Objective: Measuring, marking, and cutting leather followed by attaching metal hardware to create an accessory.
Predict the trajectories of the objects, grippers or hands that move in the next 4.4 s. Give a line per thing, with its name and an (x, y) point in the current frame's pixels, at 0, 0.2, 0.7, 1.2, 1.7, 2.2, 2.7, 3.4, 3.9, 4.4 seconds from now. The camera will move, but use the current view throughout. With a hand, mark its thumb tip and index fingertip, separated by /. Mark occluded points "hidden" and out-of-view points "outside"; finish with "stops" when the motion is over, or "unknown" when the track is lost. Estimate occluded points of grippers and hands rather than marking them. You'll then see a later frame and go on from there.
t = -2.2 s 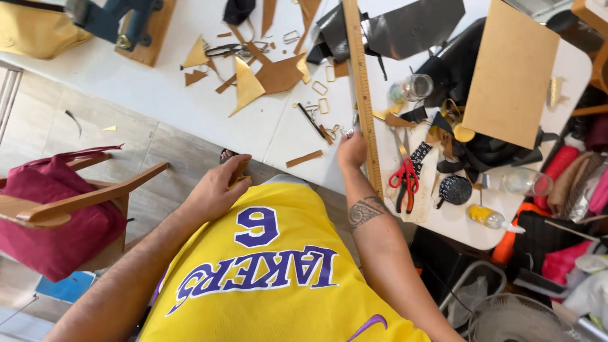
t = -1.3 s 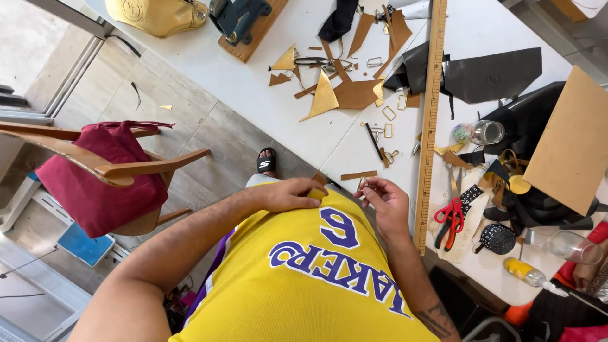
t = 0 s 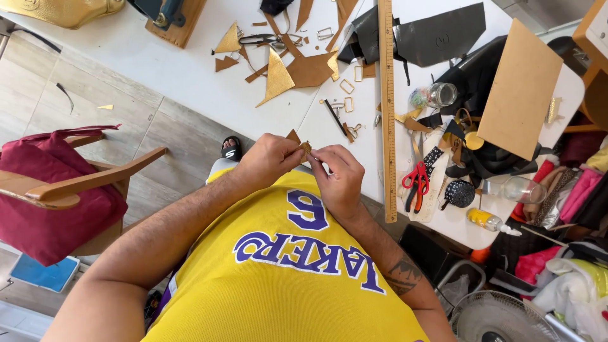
small folded gold and brown leather piece: (298, 143) (302, 141) (298, 129) (305, 155) (304, 156) (288, 151) (303, 151) (305, 158) (296, 165) (292, 153)
rectangular metal ring: (312, 153) (312, 147) (313, 146) (314, 145) (307, 149) (302, 160) hidden hidden (317, 172) (315, 167)
left hand: (303, 152)/(297, 164) (308, 152)/(297, 164) (302, 145)/(315, 134) (289, 156)/(317, 139) (302, 153)/(301, 146) (296, 152)/(295, 150) (292, 156)/(299, 138) (298, 152)/(298, 147) (284, 162)/(289, 157) (275, 166)/(279, 140)
right hand: (307, 156)/(310, 153) (309, 154)/(311, 155) (305, 155)/(305, 153) (317, 147)/(319, 146) (309, 152)/(307, 143) (305, 157)/(313, 149) (316, 148)/(319, 139) (312, 166)/(316, 151) (299, 176)/(312, 168) (306, 152)/(319, 143)

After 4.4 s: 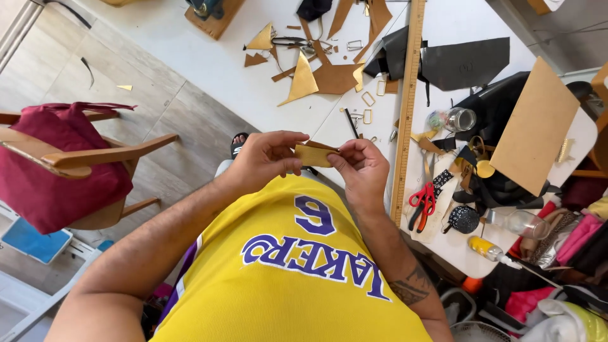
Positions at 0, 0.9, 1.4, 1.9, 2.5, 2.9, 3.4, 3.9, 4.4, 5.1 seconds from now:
small folded gold and brown leather piece: (315, 154) (309, 158) (312, 170) (309, 168) (316, 148) (316, 152) (319, 162) (328, 164) (334, 177) (299, 163)
left hand: (298, 164)/(306, 139) (319, 167)/(321, 156) (308, 165)/(312, 166) (307, 173)/(309, 168) (327, 145)/(338, 169) (327, 158)/(316, 175) (327, 178)/(316, 182) (304, 169)/(312, 170) (311, 179)/(339, 158) (295, 167)/(304, 167)
right hand: (329, 155)/(343, 148) (324, 165)/(326, 152) (326, 177)/(329, 173) (319, 174)/(318, 173) (313, 173)/(310, 171) (325, 161)/(329, 150) (326, 163)/(329, 166) (344, 166)/(348, 170) (344, 180)/(350, 185) (358, 201)/(366, 187)

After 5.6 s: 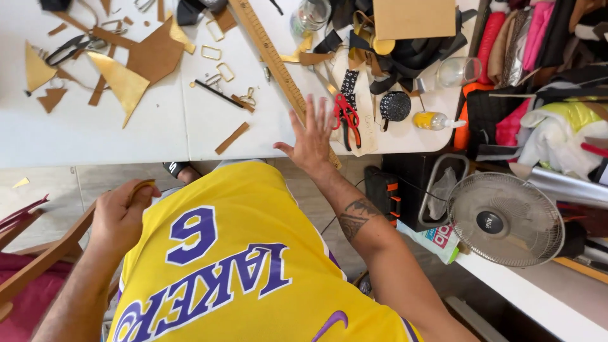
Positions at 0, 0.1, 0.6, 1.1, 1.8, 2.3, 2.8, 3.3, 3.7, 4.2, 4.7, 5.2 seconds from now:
small folded gold and brown leather piece: (144, 186) (141, 186) (176, 183) (187, 186) (73, 167) (2, 158) (10, 169) (31, 177) (42, 191) (31, 186) (76, 126) (52, 178)
rectangular metal ring: hidden hidden hidden hidden hidden hidden hidden hidden hidden hidden (84, 124) (73, 171)
left hand: (146, 190)/(156, 194) (144, 189)/(157, 195) (178, 188)/(188, 190) (189, 189)/(199, 189) (78, 167)/(87, 171) outside/(13, 168) (8, 168)/(16, 178) (29, 179)/(37, 181) (41, 193)/(50, 191) (36, 184)/(38, 191) (82, 127)/(89, 125) (61, 175)/(69, 175)
right hand: (273, 147)/(290, 108) (284, 131)/(289, 120) (340, 99)/(344, 91) (333, 106)/(339, 96) (128, 92)/(116, 72) (36, 84)/(4, 69) (22, 63)/outside (49, 68)/(40, 66) (36, 63)/(30, 63) (40, 51)/(23, 51) (72, 117)/(90, 116) (90, 41)/(91, 36)

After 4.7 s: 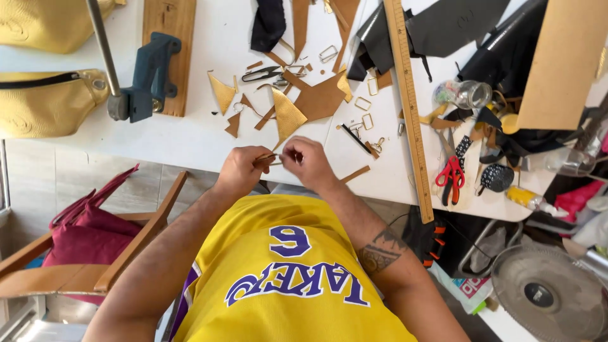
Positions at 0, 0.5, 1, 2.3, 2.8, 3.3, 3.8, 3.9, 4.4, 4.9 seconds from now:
small folded gold and brown leather piece: (264, 158) (230, 193) (209, 172) (186, 200) (182, 189) (191, 193) (188, 187) (188, 187) (185, 188) (201, 176)
rectangular metal ring: (275, 160) (246, 190) (224, 171) (196, 194) (193, 184) (202, 187) (199, 183) (198, 182) (195, 182) (216, 175)
left hand: (268, 159)/(274, 159) (237, 192)/(242, 193) (215, 173)/(219, 172) (190, 197)/(195, 196) (187, 189)/(192, 187) (194, 190)/(201, 188) (191, 187)/(197, 181) (192, 186)/(198, 183) (189, 185)/(195, 184) (209, 174)/(212, 178)
right hand: (276, 156)/(285, 157) (281, 83)/(282, 78) (285, 78)/(285, 75) outside outside outside outside outside outside (262, 115)/(260, 120)

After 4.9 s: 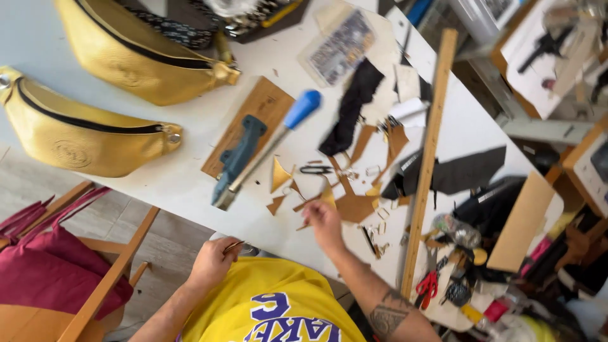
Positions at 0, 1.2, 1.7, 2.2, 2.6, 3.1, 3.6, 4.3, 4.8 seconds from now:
small folded gold and brown leather piece: (232, 246) (369, 300) (390, 315) (408, 320) (371, 300) (325, 306) (289, 299) (181, 267) (242, 248)
rectangular metal ring: (247, 248) (375, 301) (396, 316) (417, 326) (381, 306) (336, 307) (282, 289) (202, 262) (257, 250)
orange and black cutting pliers: (422, 293) (422, 293) (422, 297) outside (379, 295) (385, 281) stops
small silver cylindrical die: (399, 237) (399, 237) (399, 237) (399, 237) (399, 237) (400, 238) (380, 213) hidden hidden
left hand: (240, 246)/(241, 250) (371, 303)/(374, 303) (393, 318)/(395, 320) (414, 321)/(414, 329) (378, 304)/(377, 310) (332, 309)/(332, 310) (298, 303)/(301, 297) (195, 264)/(199, 260) (249, 251)/(251, 253)
right hand: (309, 207)/(305, 211) (421, 302)/(427, 303) (420, 306)/(426, 309) outside (381, 306)/(384, 305) (386, 251)/(399, 244) (383, 223)/(385, 216) outside (314, 263)/(314, 261)

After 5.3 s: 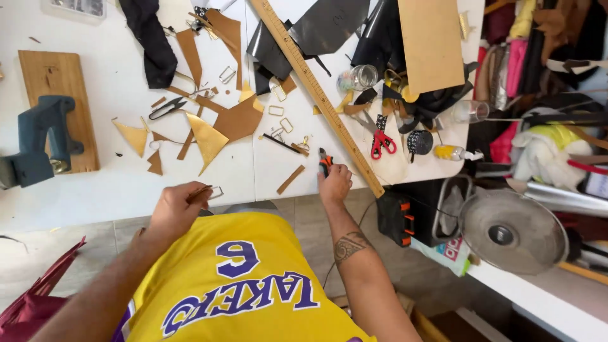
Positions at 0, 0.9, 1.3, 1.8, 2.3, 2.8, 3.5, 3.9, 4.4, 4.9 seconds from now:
small folded gold and brown leather piece: (198, 193) (239, 175) (239, 181) (223, 170) (245, 189) (256, 219) (215, 189) (236, 210) (244, 217) (232, 206)
rectangular metal ring: (216, 192) (256, 172) (250, 176) (243, 178) (260, 206) (264, 202) (238, 185) (255, 207) (258, 215) (245, 202)
orange and black cutting pliers: (325, 162) (286, 203) (265, 201) (269, 203) (285, 193) (284, 194) (260, 217) (281, 201) (280, 202) (275, 213)
left hand: (203, 198)/(211, 197) (243, 174)/(250, 179) (237, 180)/(242, 179) (236, 175)/(241, 178) (255, 198)/(260, 192) (254, 212)/(258, 210) (226, 182)/(236, 188) (247, 208)/(250, 219) (252, 223)/(255, 227) (243, 205)/(244, 221)
right hand: (319, 175)/(329, 171) (281, 213)/(278, 212) (262, 211)/(263, 211) (264, 211)/(264, 208) (265, 206)/(280, 190) (271, 197)/(275, 187) (254, 224)/(249, 210) (263, 213)/(270, 198) (259, 214)/(269, 202) (268, 221)/(265, 213)

